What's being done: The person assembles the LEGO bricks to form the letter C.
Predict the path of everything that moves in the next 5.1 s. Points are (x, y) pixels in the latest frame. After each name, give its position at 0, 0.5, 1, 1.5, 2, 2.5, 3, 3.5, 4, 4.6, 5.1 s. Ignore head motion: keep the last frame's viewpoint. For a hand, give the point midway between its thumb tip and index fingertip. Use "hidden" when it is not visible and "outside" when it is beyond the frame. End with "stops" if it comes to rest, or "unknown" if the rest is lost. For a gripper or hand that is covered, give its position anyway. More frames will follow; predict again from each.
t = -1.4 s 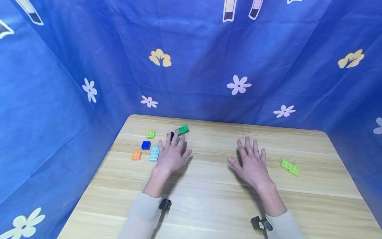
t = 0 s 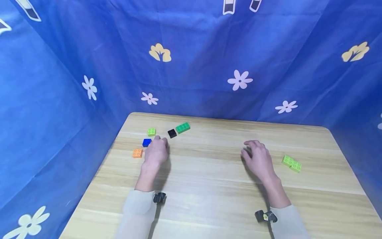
light blue long brick: hidden (189, 147) (197, 150) (201, 151) (211, 151) (220, 151) stops
lime green square brick: (288, 161) (288, 161) (288, 161) (288, 158) (276, 149) (232, 148) (228, 150) stops
left hand: (156, 148) (176, 147) (184, 149) (188, 152) (198, 151) (207, 152) (207, 152) (207, 152) (207, 152) (183, 137) (162, 130)
right hand: (234, 147) (247, 145) (280, 151) (279, 159) (266, 150) (224, 150) (218, 151) stops

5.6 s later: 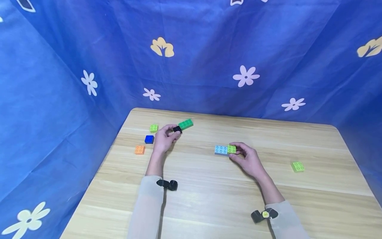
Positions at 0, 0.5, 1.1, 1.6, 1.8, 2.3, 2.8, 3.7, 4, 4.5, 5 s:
black square brick: (177, 129) (202, 138) (214, 146) stops
left hand: (169, 129) (192, 139) (206, 146) (207, 147) (208, 148) (208, 148) (204, 146) (157, 129) (144, 128) (142, 128) (132, 130)

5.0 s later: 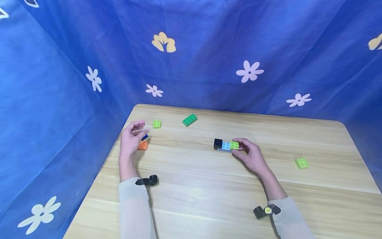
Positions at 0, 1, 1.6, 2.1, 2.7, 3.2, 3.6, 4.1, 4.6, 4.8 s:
dark blue square brick: (145, 137) (151, 129) (184, 129) (213, 137) (217, 141) (217, 142) stops
left hand: (135, 126) (141, 128) (173, 128) (203, 137) (208, 141) (209, 142) (210, 143) (210, 143) (179, 130) (162, 128)

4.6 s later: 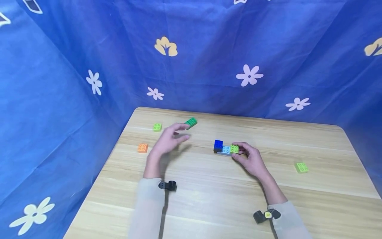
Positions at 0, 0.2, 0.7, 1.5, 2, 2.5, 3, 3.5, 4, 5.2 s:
orange square brick: (143, 148) (143, 148) (143, 148) (152, 144) (164, 140) (207, 137) (218, 142) stops
left hand: (179, 132) (163, 130) (134, 137) (143, 142) (156, 139) (198, 137) (211, 143) (212, 143) (211, 143) (189, 132)

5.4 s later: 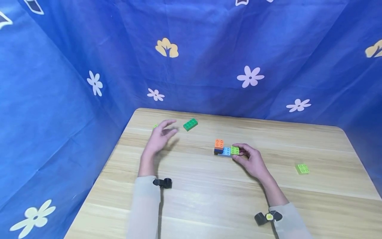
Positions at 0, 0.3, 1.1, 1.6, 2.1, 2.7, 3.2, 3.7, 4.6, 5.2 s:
lime green square brick: (156, 126) (156, 126) (167, 129) (204, 134) (220, 142) (221, 143) (220, 143) stops
dark green long brick: (190, 125) (190, 125) (190, 125) (190, 125) (190, 125) (190, 125) (190, 125) (190, 125) (199, 122) (226, 137)
left hand: (166, 126) (147, 123) (158, 128) (195, 134) (212, 142) (213, 145) (210, 143) (178, 123) (184, 123) (210, 136)

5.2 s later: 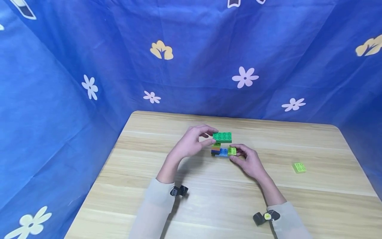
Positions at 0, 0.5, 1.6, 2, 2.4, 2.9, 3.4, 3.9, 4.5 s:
lime green square brick: (300, 167) (300, 167) (300, 167) (300, 167) (300, 167) (300, 166) (293, 160) (254, 152) (236, 145)
right hand: (221, 152) (221, 152) (226, 151) (258, 155) (292, 158) (293, 168) (286, 162) (246, 153) (226, 146)

